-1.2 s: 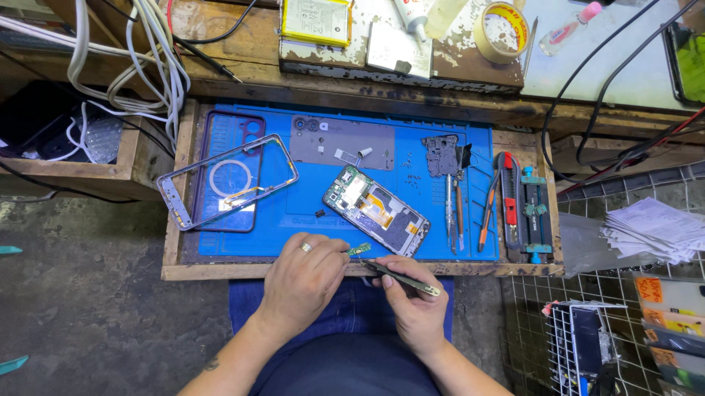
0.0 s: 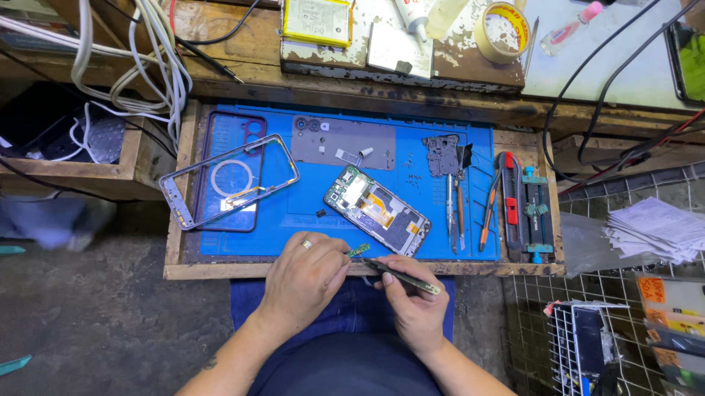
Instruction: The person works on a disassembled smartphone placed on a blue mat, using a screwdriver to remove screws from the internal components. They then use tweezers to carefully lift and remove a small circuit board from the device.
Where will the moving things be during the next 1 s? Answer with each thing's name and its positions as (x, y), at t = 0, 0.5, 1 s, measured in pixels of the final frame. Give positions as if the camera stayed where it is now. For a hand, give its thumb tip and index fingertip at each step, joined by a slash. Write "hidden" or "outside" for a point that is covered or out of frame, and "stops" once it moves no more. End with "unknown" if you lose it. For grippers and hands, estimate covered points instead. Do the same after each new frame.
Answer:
metal tweezers: (402, 277) (413, 264) (408, 259)
right hand: (387, 277)/(389, 263) (407, 266)/(407, 254) (399, 261)/(397, 248)

